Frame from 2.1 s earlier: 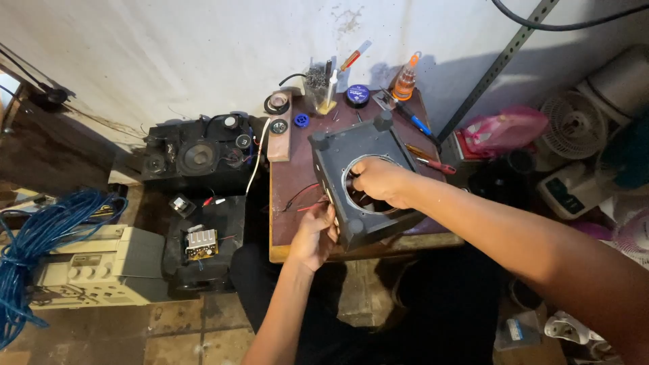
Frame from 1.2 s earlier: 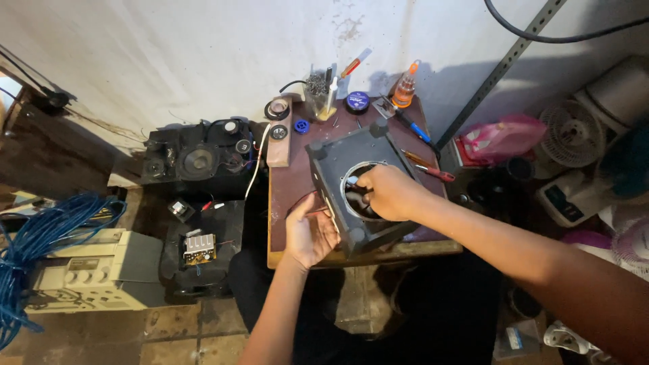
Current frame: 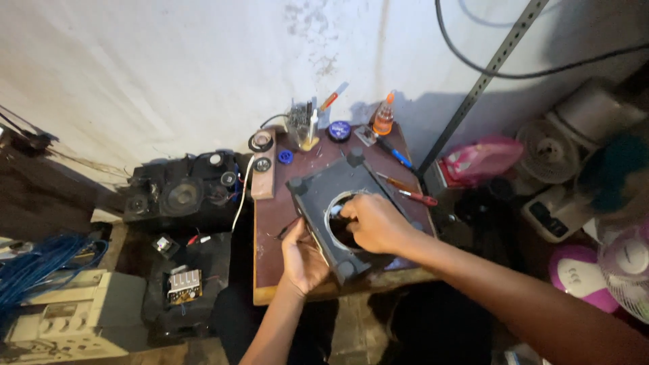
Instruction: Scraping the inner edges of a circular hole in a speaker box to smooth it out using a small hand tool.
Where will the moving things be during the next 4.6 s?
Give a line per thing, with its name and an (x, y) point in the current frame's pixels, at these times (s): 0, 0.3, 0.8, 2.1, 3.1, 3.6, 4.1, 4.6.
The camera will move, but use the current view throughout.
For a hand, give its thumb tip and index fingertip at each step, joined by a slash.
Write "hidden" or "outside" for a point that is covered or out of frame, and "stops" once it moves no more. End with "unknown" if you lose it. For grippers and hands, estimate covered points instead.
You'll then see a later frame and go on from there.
red-handled screwdriver: (417, 197) (417, 197) (417, 197) (405, 156) (317, 183) hidden hidden hidden
left hand: (304, 215)/(328, 220) (302, 208)/(333, 211) (295, 212)/(333, 211) (291, 215)/(345, 216) (300, 215)/(344, 211) stops
right hand: (348, 227)/(343, 218) (348, 225)/(342, 220) (345, 224)/(347, 216) (411, 166)/(409, 154) (313, 182)/(322, 177) (311, 190)/(316, 180) (315, 188)/(320, 176) (314, 189)/(322, 171)

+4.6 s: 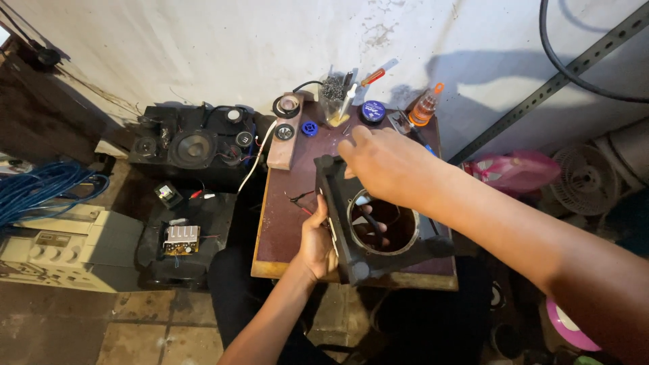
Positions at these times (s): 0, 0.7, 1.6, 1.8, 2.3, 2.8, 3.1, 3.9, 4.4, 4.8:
right hand: (344, 176)/(357, 158) (344, 177)/(349, 163) (348, 176)/(348, 164) (343, 179)/(355, 158) (345, 177)/(350, 159) (345, 176)/(344, 162) (346, 178)/(344, 162) (348, 171)/(358, 158) (344, 175)/(352, 158) (345, 171)/(356, 154)

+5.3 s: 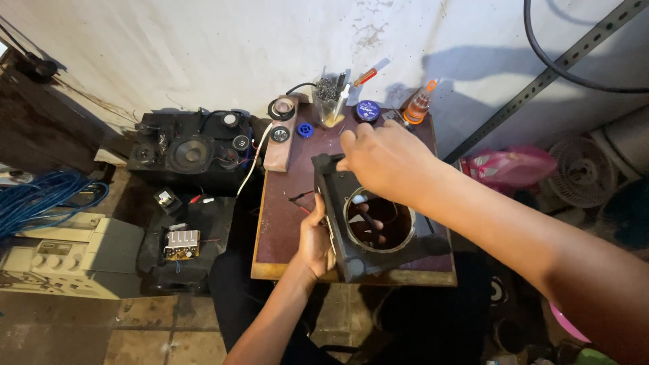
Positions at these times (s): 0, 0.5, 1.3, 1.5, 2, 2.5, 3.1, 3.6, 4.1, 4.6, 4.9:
right hand: (338, 165)/(357, 150) (337, 174)/(345, 157) (344, 170)/(342, 160) (342, 167)/(349, 153) (345, 175)/(350, 159) (340, 174)/(342, 163) (333, 174)/(348, 153) (340, 166)/(356, 151) (338, 175)/(342, 164) (339, 176)/(352, 159) (341, 178)/(345, 160)

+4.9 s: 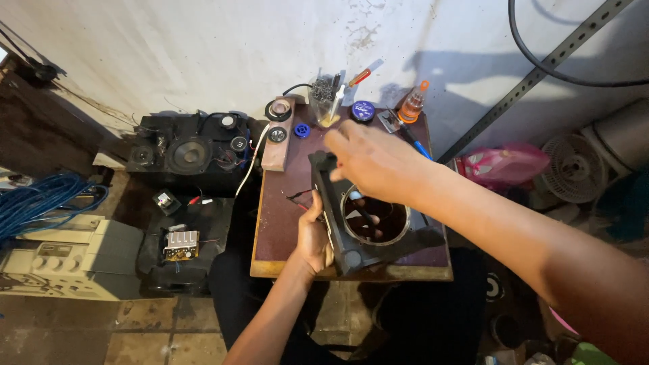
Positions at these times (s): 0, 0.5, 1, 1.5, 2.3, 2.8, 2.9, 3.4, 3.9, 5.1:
right hand: (337, 175)/(341, 157) (337, 175)/(339, 153) (338, 174)/(339, 156) (338, 168)/(346, 147) (340, 171)/(339, 166) (336, 165)/(352, 146) (340, 167)/(347, 150) (331, 172)/(335, 161) (329, 167)/(345, 140) (334, 165)/(341, 147)

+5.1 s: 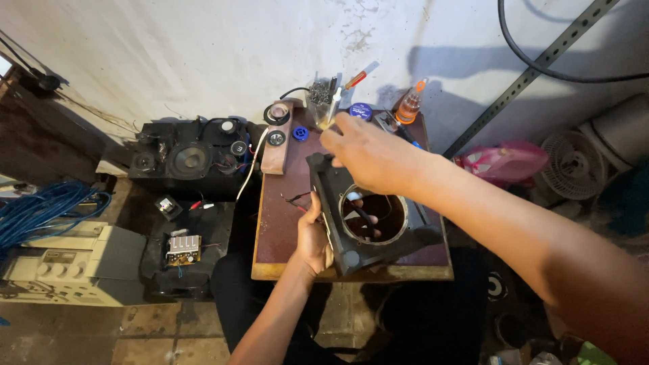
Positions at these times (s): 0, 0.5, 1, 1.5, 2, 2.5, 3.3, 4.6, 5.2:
left hand: (313, 191)/(361, 199) (310, 191)/(361, 198) (316, 187)/(356, 195) (309, 190)/(361, 198) (311, 191)/(361, 199) (311, 188)/(360, 198) (311, 184)/(348, 189) (314, 179)/(352, 192) (313, 177)/(350, 193)
right hand: (331, 166)/(338, 148) (332, 172)/(335, 158) (335, 161)/(347, 142) (331, 167)/(335, 160) (340, 164)/(356, 155) (333, 167)/(338, 154) (336, 173)/(340, 166) (335, 170)/(343, 170) (337, 170)/(346, 175)

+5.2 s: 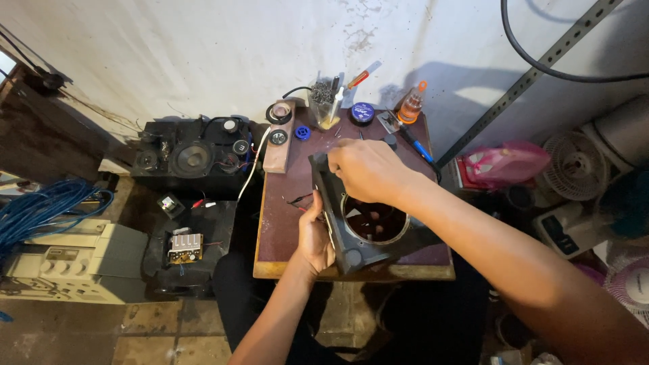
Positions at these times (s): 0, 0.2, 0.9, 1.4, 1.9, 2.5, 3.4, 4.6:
red-handled screwdriver: hidden hidden (406, 116) (427, 153) (431, 179) stops
left hand: (315, 176)/(352, 192) (318, 178)/(357, 191) (322, 183)/(363, 195) (316, 187)/(359, 197) (320, 188)/(362, 201) (318, 188)/(361, 193) (313, 185)/(367, 193) (312, 184)/(355, 192)
right hand: (340, 170)/(348, 175) (335, 169)/(350, 166) (378, 128)/(378, 124) (405, 159)/(403, 158) (400, 146)/(398, 150) (409, 196)/(415, 188) (417, 204)/(422, 195) (348, 216)/(361, 207)

